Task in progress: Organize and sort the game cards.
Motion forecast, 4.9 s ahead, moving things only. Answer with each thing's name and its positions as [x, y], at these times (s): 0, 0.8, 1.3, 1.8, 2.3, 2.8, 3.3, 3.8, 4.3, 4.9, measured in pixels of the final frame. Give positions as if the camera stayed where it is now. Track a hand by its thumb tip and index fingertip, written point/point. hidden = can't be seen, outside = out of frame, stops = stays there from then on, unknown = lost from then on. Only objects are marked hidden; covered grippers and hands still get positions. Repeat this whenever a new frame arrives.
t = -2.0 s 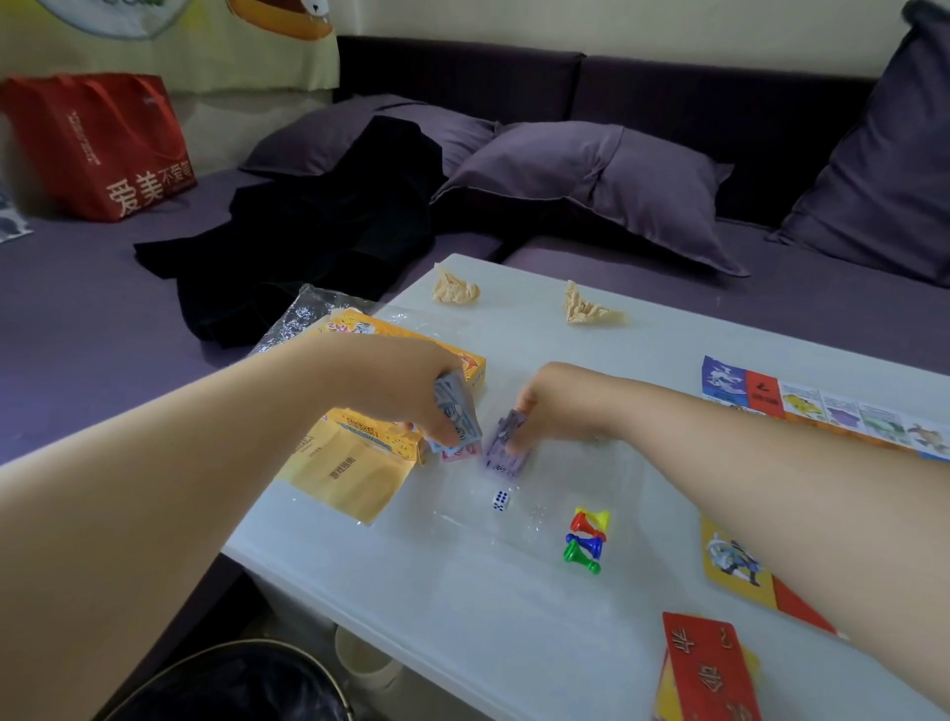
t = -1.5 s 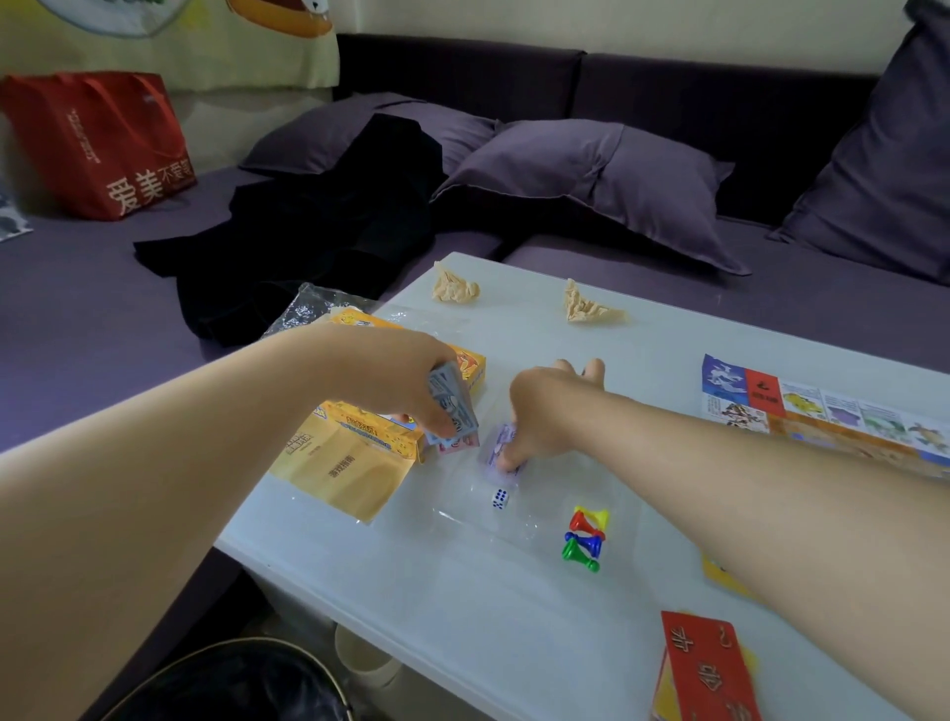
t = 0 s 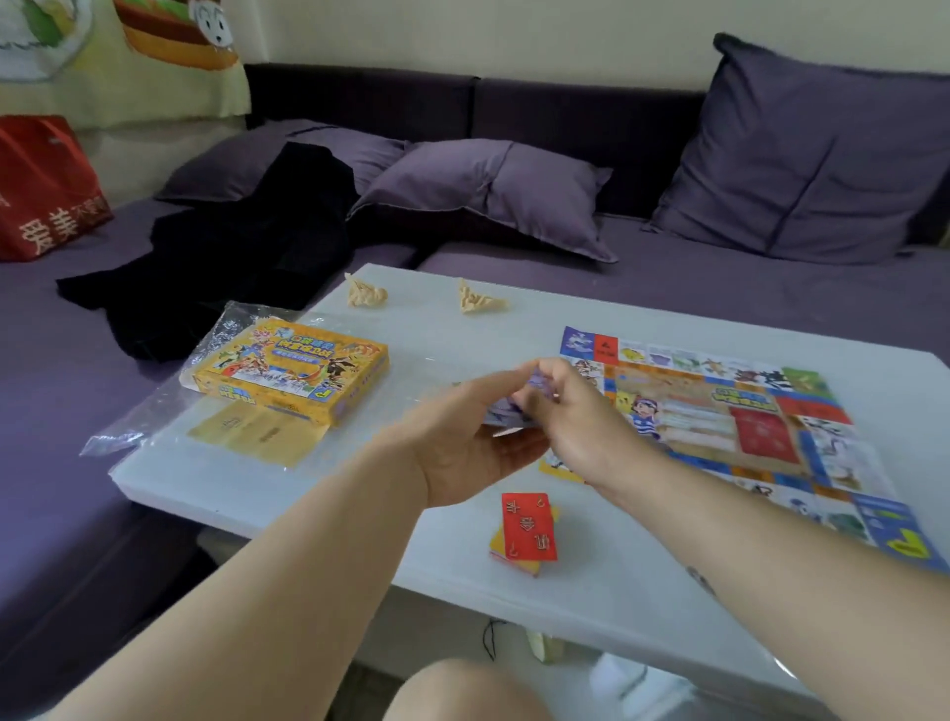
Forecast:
stack of purple play money: [520, 404] [719, 567] [654, 551] [606, 545] [608, 530] stops
left hand: [533, 380]/[554, 386] [686, 562]/[693, 500] [633, 539]/[604, 555] [555, 533]/[550, 475] [508, 434]/[504, 398] [416, 365]/[429, 353] [420, 369]/[435, 349] [409, 369]/[426, 357] stops
right hand: [508, 383]/[505, 372] [732, 578]/[707, 523] [649, 532]/[637, 509] [604, 517]/[583, 478] [583, 424]/[560, 413] [484, 359]/[450, 360] [475, 378]/[436, 385] [477, 384]/[461, 387] stops

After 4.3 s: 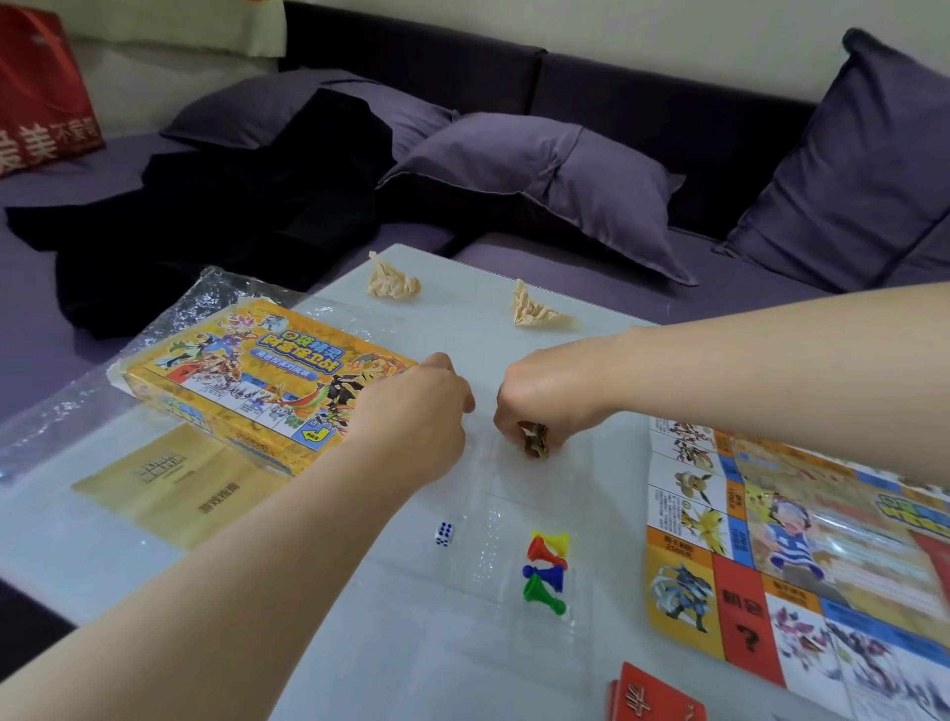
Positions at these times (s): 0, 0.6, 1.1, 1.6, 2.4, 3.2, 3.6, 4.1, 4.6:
bunch of colorful star tokens: [533, 437] [536, 440] [541, 441] [542, 446] [593, 404] outside outside outside outside
left hand: [451, 403]/[475, 385] [449, 402]/[477, 385] [444, 403]/[475, 386] [448, 406]/[481, 384] [474, 408]/[507, 390] outside outside outside outside
right hand: [545, 444]/[518, 440] [543, 448]/[519, 436] [542, 451]/[528, 444] [547, 452]/[536, 445] [573, 432]/[571, 421] outside outside outside outside

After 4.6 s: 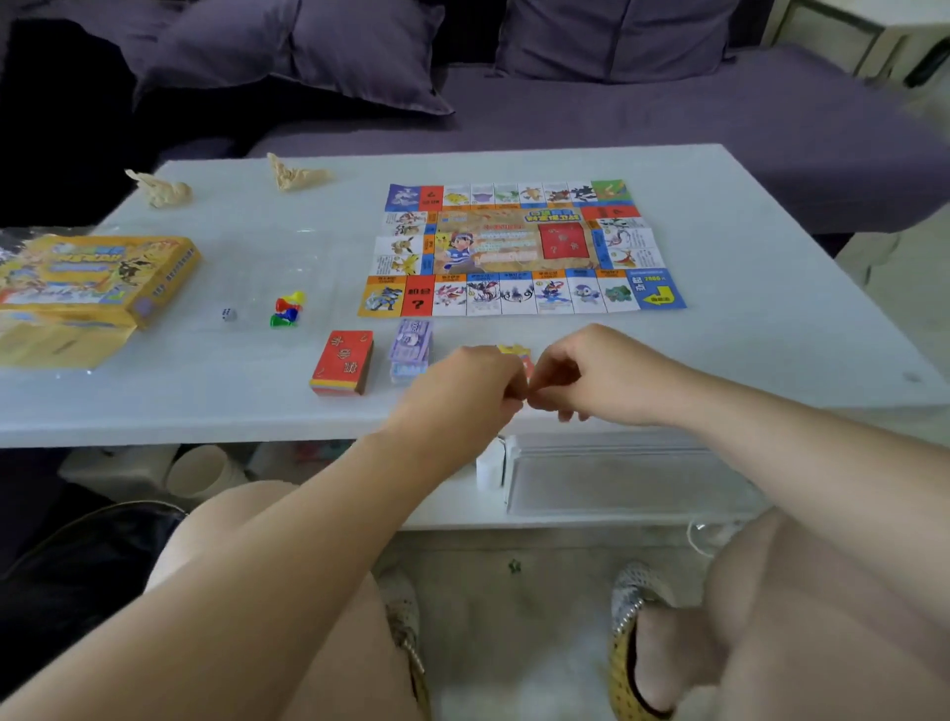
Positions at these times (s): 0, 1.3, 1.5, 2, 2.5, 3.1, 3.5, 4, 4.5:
left hand: [515, 387]/[520, 389] [483, 561]/[494, 556] [474, 556]/[484, 551] [472, 553]/[481, 548] [475, 561]/[485, 555] [503, 586]/[510, 572] [511, 581]/[519, 571] [513, 577]/[518, 574] [494, 591]/[509, 559]
right hand: [529, 397]/[532, 401] [519, 571]/[523, 569] [520, 565]/[521, 560] [525, 564]/[521, 558] [525, 563]/[519, 564] [525, 569]/[515, 577] [518, 573]/[517, 575] [513, 571]/[512, 574] [513, 564]/[504, 561]

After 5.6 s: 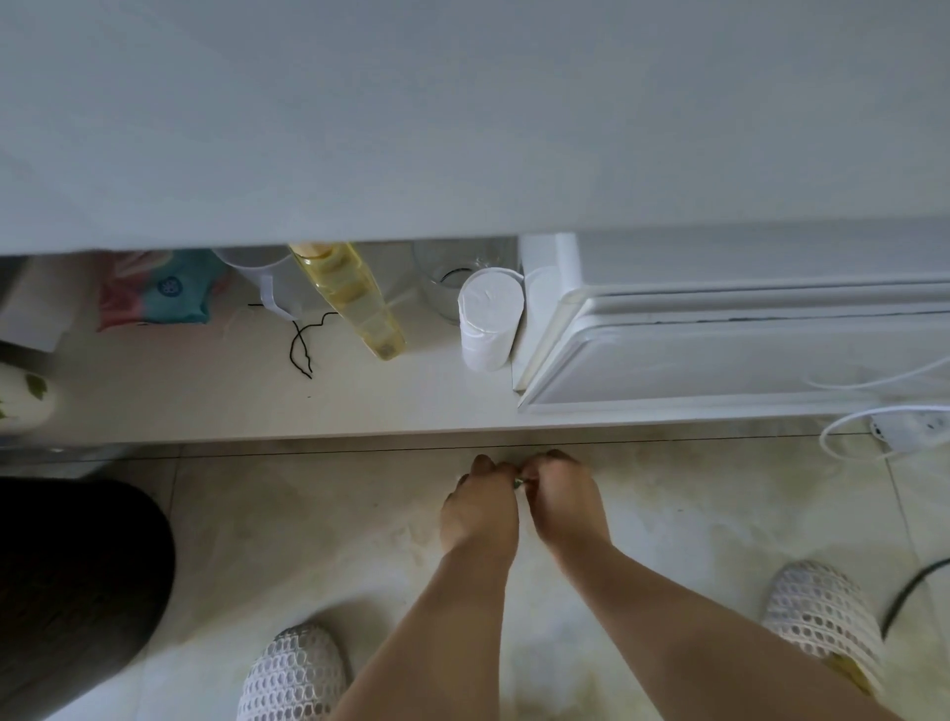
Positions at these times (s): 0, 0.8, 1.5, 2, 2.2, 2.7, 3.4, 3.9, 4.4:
green star token: [520, 482] [517, 487] [549, 504] hidden hidden hidden hidden hidden hidden
left hand: [492, 488]/[511, 460] [505, 479]/[507, 471] [533, 500]/[547, 503] unknown
right hand: [540, 483]/[524, 487] [535, 477]/[521, 473] [558, 508]/[556, 510] unknown

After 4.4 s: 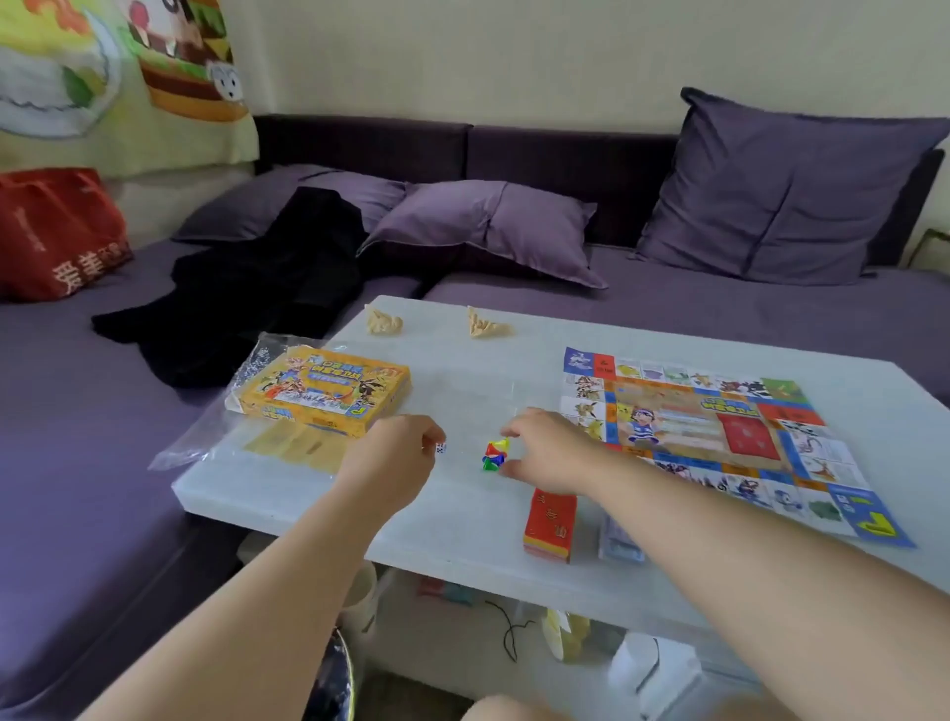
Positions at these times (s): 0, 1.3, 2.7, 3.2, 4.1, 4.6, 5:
white die with blue dots: [439, 446] [442, 448] [444, 447] [570, 421] [792, 576] [803, 578] hidden
bunch of colored plastic pawns: [496, 453] [482, 461] [487, 454] [675, 426] [830, 580] [841, 589] [845, 591]
left hand: [423, 435]/[443, 434] [454, 441]/[446, 432] [443, 431]/[441, 429] [579, 416]/[585, 395] [806, 568]/[798, 557] [826, 569]/[814, 548] [827, 554]/[811, 529]
right hand: [497, 462]/[499, 424] [448, 472]/[483, 449] [463, 466]/[486, 456] [639, 434]/[662, 448] [804, 588]/[804, 567] [820, 597]/[806, 550] [817, 597]/[798, 537]

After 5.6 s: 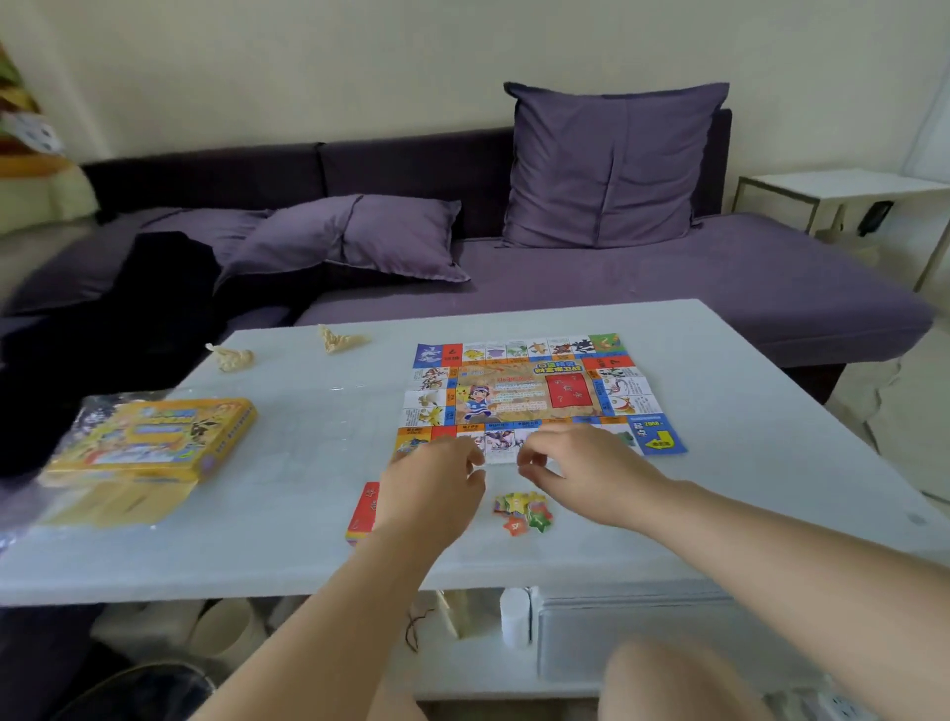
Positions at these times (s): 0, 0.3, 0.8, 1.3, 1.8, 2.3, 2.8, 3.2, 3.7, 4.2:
deck of red and yellow game cards: [374, 513] [374, 513] [372, 513] [372, 514] [347, 468] [430, 407] [594, 469] [628, 468] [707, 458] [654, 431]
red chance card: hidden hidden hidden hidden hidden hidden hidden hidden [733, 462] [740, 492]
left hand: [480, 456]/[484, 447] [355, 495]/[358, 485] [368, 511]/[343, 512] [364, 525]/[344, 515] [338, 494]/[329, 473] [461, 383]/[471, 365] [621, 454]/[637, 452] [636, 469]/[654, 460] [734, 459]/[732, 430] [671, 426]/[676, 407]
right hand: [519, 458]/[517, 463] [383, 484]/[382, 473] [370, 510]/[393, 506] [362, 522]/[381, 495] [332, 470]/[339, 447] [442, 412]/[426, 418] [567, 536]/[530, 395] [604, 514]/[578, 413] [716, 444]/[726, 453] [717, 479]/[717, 452]

